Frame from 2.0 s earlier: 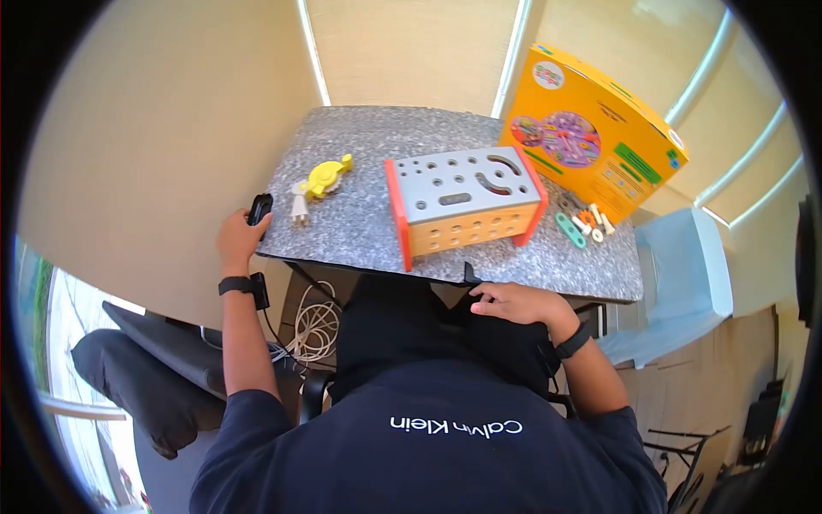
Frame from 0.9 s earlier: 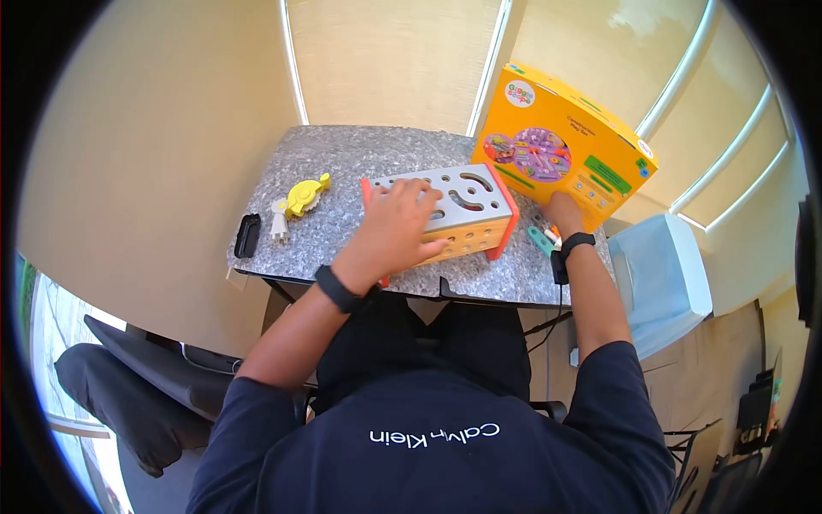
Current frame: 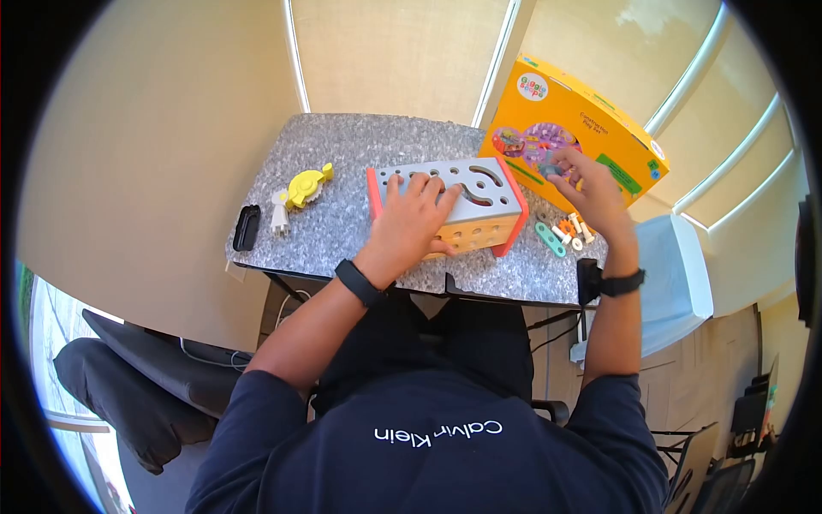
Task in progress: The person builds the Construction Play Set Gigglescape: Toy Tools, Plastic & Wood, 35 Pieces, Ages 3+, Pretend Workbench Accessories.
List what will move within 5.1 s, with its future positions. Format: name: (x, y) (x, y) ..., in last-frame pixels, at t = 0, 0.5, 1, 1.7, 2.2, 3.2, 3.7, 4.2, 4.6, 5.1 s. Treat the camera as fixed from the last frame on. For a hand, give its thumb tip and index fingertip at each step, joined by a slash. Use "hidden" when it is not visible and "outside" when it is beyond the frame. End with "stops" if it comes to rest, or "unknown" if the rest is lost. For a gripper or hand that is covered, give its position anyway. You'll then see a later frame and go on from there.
wooden toy workbench with red ends: (447, 206) (447, 202) (446, 202) (443, 206) (427, 178) (429, 204) (438, 206) (441, 207) stops
gray toy bolt: (550, 164) (478, 245) (476, 235) hidden hidden (403, 174) hidden hidden hidden hidden
gray toy nut: (543, 216) (543, 216) (543, 216) (543, 216) (534, 213) (517, 208) (466, 200) (422, 177) hidden hidden
left hand: (451, 247)/(455, 185) (444, 247)/(456, 183) (441, 245)/(455, 184) (479, 229)/(504, 198) (446, 209)/(449, 137) (394, 162)/(398, 141) (404, 167)/(406, 143) (405, 171)/(405, 143) (403, 172)/(401, 144) (408, 180)/(401, 147)
right hand: (553, 178)/(556, 158) (493, 258)/(494, 242) (484, 240)/(497, 229) (500, 286)/(518, 284) (543, 220)/(550, 213) (518, 207)/(516, 195) (458, 200)/(456, 187) (428, 183)/(421, 168) (421, 170)/(416, 176) (439, 163)/(429, 182)

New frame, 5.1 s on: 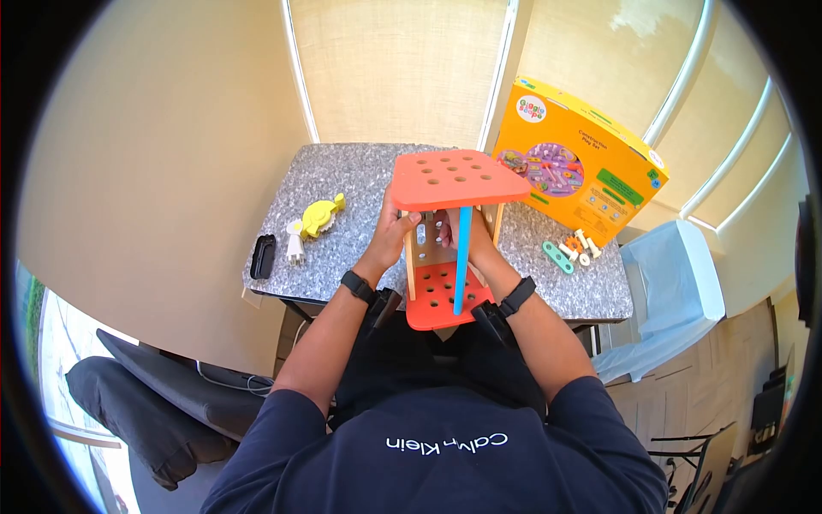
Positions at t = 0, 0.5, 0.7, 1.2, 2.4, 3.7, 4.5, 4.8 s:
left hand: (417, 210)/(409, 177) (416, 211)/(409, 178) (416, 212)/(409, 178) (414, 211)/(409, 176) (414, 213)/(413, 180) (414, 215)/(412, 184) (411, 215)/(426, 199) (411, 214)/(420, 194)
right hand: (446, 191)/(437, 210) (429, 197)/(432, 216) (438, 199)/(434, 217) (433, 196)/(431, 210) (421, 207)/(423, 216) (422, 202)/(421, 209) (419, 210)/(418, 217) (420, 210)/(416, 206)

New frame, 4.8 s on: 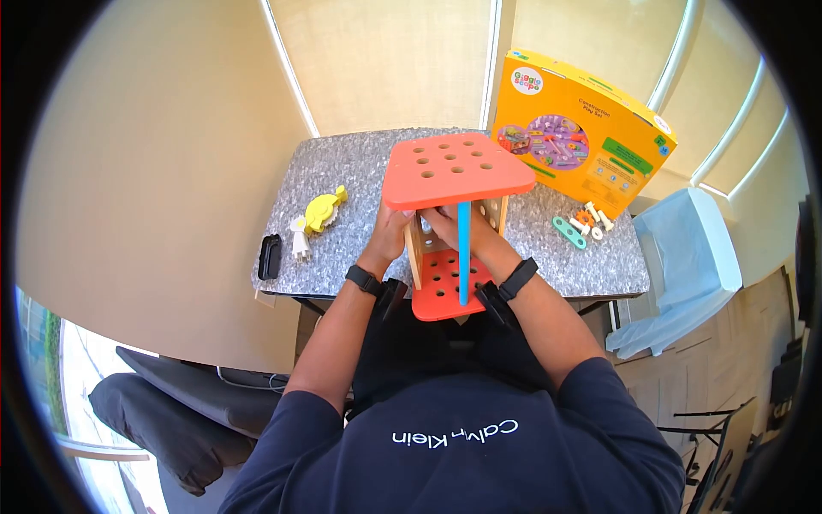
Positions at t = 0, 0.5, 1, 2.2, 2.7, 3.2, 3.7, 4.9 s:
wooden toy workbench with red ends: (456, 221) (457, 222) (456, 222) (463, 219) (409, 173) (416, 202) (425, 209) (442, 210)
left hand: (411, 200)/(419, 178) (412, 201)/(425, 181) (409, 202)/(429, 186) (423, 202)/(403, 163) (442, 200)/(432, 131) (457, 226)/(467, 175) (463, 236)/(485, 196) (440, 230)/(410, 173)
right hand: (418, 196)/(414, 192) (417, 193)/(414, 202) (415, 200)/(416, 209) (447, 205)/(434, 213) (535, 240)/(549, 227) (599, 228)/(601, 215) (608, 215)/(611, 207) (578, 208)/(592, 206)

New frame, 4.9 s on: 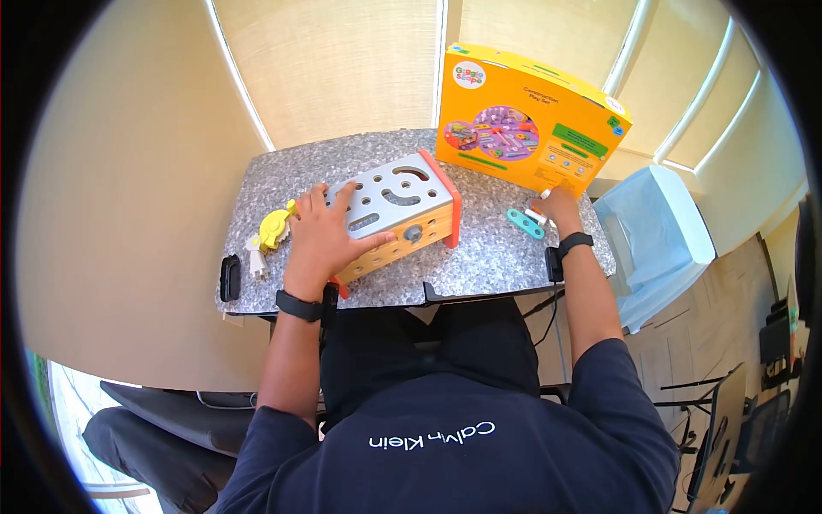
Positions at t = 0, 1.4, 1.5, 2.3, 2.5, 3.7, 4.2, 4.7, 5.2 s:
wooden toy workbench with red ends: (383, 216) (361, 213) stops
orange toy gear: (537, 206) (380, 226) (380, 224) (368, 246) stops
white toy bolt: hidden (401, 242) (400, 234) (397, 269) (395, 266) (375, 262) stops
left hand: (386, 236)/(351, 182) (392, 234)/(384, 229) (387, 230)/(379, 221) (366, 250)/(359, 239) stops
right hand: (533, 198)/(548, 194) (394, 238)/(394, 204) (395, 241)/(399, 206) (401, 289)/(401, 262) (398, 286)/(397, 259) (384, 270)/(383, 258) (378, 264)/(374, 217) stops

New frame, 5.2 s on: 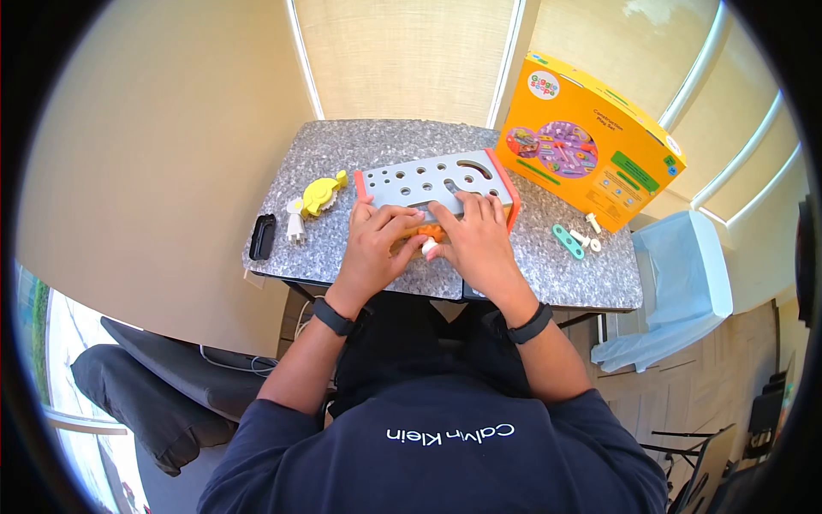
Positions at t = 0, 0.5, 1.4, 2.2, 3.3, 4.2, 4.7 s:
wooden toy workbench with red ends: (435, 198) (436, 197) (447, 191) (463, 195) (467, 196) (456, 196) (461, 197)
orange toy gear: (430, 234) (431, 233) (441, 228) (460, 226) stops
white toy bolt: (429, 247) (430, 247) (444, 237) (463, 233) stops
white toy bolt: (579, 238) (579, 238) (579, 238) (579, 238) (581, 221) (377, 174) (370, 195)
left hand: (418, 234)/(420, 218) (418, 235)/(420, 218) (406, 233)/(436, 209) (436, 208)/(437, 180) (435, 207)/(435, 179) (382, 186)/(369, 162) (368, 199)/(364, 186)
right hand: (430, 249)/(435, 203) (428, 248)/(436, 202) (441, 240)/(450, 194) (459, 238)/(469, 191) (581, 231)/(588, 219) (469, 219)/(482, 192) (522, 206)/(541, 180)

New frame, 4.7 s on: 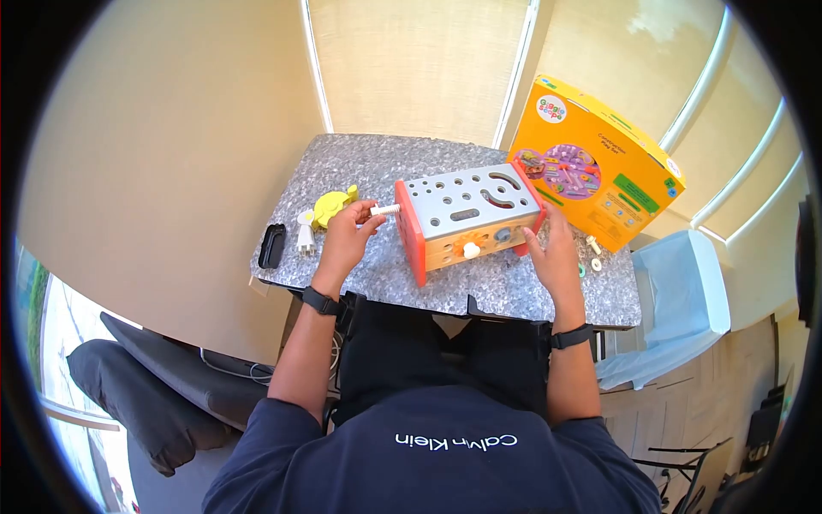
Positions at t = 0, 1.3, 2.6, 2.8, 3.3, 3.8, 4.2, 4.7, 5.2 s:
wooden toy workbench with red ends: (470, 216) (468, 207) (453, 196) stops
gray toy bolt: (502, 235) (501, 221) (444, 159) (435, 150) stops
orange toy gear: (467, 244) (462, 231) (405, 181) stops
white toy bolt: (471, 251) (465, 236) (399, 178) stops
white toy bolt: (384, 211) (396, 198) (434, 220) stops
white toy nut: (596, 265) (596, 265) (594, 262) (571, 258) (475, 245) (444, 229) (429, 216) stops
left hand: (381, 214)/(377, 201) (428, 258)/(393, 192) (391, 228)/(413, 207) (392, 225)/(414, 207) (393, 226)/(411, 206) (396, 230)/(413, 209) stops
right hand: (528, 226)/(547, 201) (528, 237)/(534, 222) (593, 263)/(592, 254) (588, 245)/(592, 238) (473, 252)/(475, 239) (451, 232)/(445, 222) (435, 217)/(430, 208) stops

